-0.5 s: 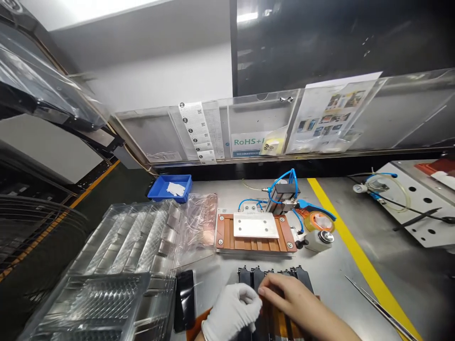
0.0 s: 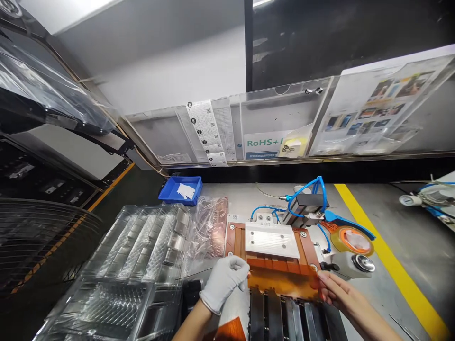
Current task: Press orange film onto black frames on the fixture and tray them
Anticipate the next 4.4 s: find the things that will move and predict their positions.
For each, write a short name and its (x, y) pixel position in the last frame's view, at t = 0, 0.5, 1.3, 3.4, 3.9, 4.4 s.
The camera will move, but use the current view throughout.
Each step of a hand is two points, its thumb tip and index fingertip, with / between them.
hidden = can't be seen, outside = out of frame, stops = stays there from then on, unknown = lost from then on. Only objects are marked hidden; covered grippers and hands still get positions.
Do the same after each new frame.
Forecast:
orange film sheet: (283, 282) (271, 244) (271, 241) (273, 242) (273, 242) hidden
black plastic frame: (257, 316) (257, 316) (257, 316) (277, 288) (272, 250) (274, 243)
left hand: (250, 268)/(247, 272) (246, 239)/(243, 242) (245, 236)/(242, 237) (278, 300)/(263, 271) (268, 267)/(269, 264) (275, 263)/(277, 253)
right hand: (318, 271)/(316, 287) (294, 240)/(303, 253) unknown

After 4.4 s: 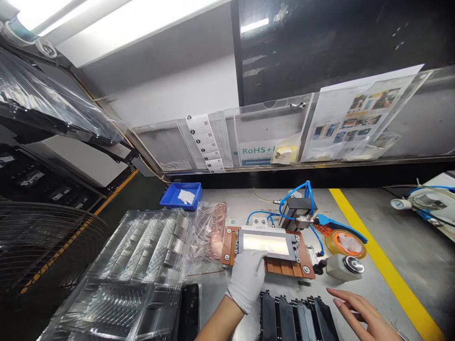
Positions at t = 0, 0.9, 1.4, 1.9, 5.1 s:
black plastic frame: (267, 244) (266, 243) (270, 290) (265, 317) (235, 332)
left hand: (268, 264)/(270, 254) (242, 242)/(239, 241) unknown

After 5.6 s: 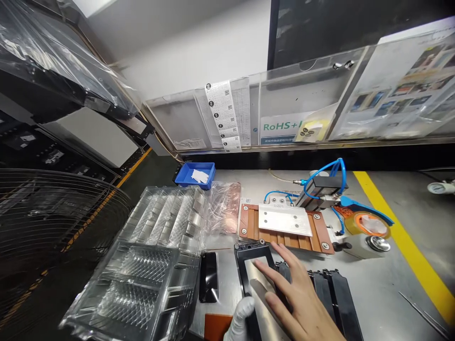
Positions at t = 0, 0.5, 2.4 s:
left hand: (267, 301)/(275, 290) (254, 293)/(267, 289) (252, 299)/(264, 293)
right hand: (270, 293)/(259, 264) (265, 295)/(251, 271) (269, 290)/(252, 267)

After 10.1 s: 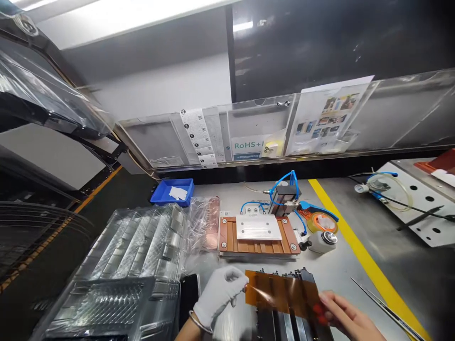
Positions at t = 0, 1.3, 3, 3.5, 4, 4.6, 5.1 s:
orange film sheet: (283, 294) (259, 225) (261, 227) (261, 227) hidden hidden hidden
black plastic frame: (264, 324) (264, 324) (262, 277) (270, 228) (270, 228) (268, 222) (264, 226)
left hand: (249, 279)/(244, 287) (237, 226)/(234, 229) (253, 279)/(254, 270) (259, 254)/(258, 252) (265, 252)/(262, 242) (273, 252)/(263, 227) unknown

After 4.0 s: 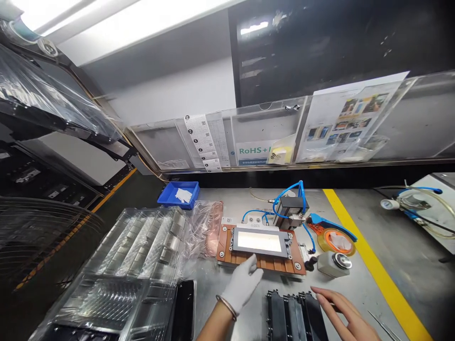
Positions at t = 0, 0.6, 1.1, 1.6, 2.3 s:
black plastic frame: (259, 242) (260, 241) (260, 242) (263, 295) (269, 310)
left hand: (262, 268)/(261, 256) (272, 269)/(263, 240) unknown
right hand: (317, 296)/(309, 287) (306, 264)/(303, 261) (285, 245)/(283, 248) (315, 314)/(302, 299) (297, 332)/(287, 309)

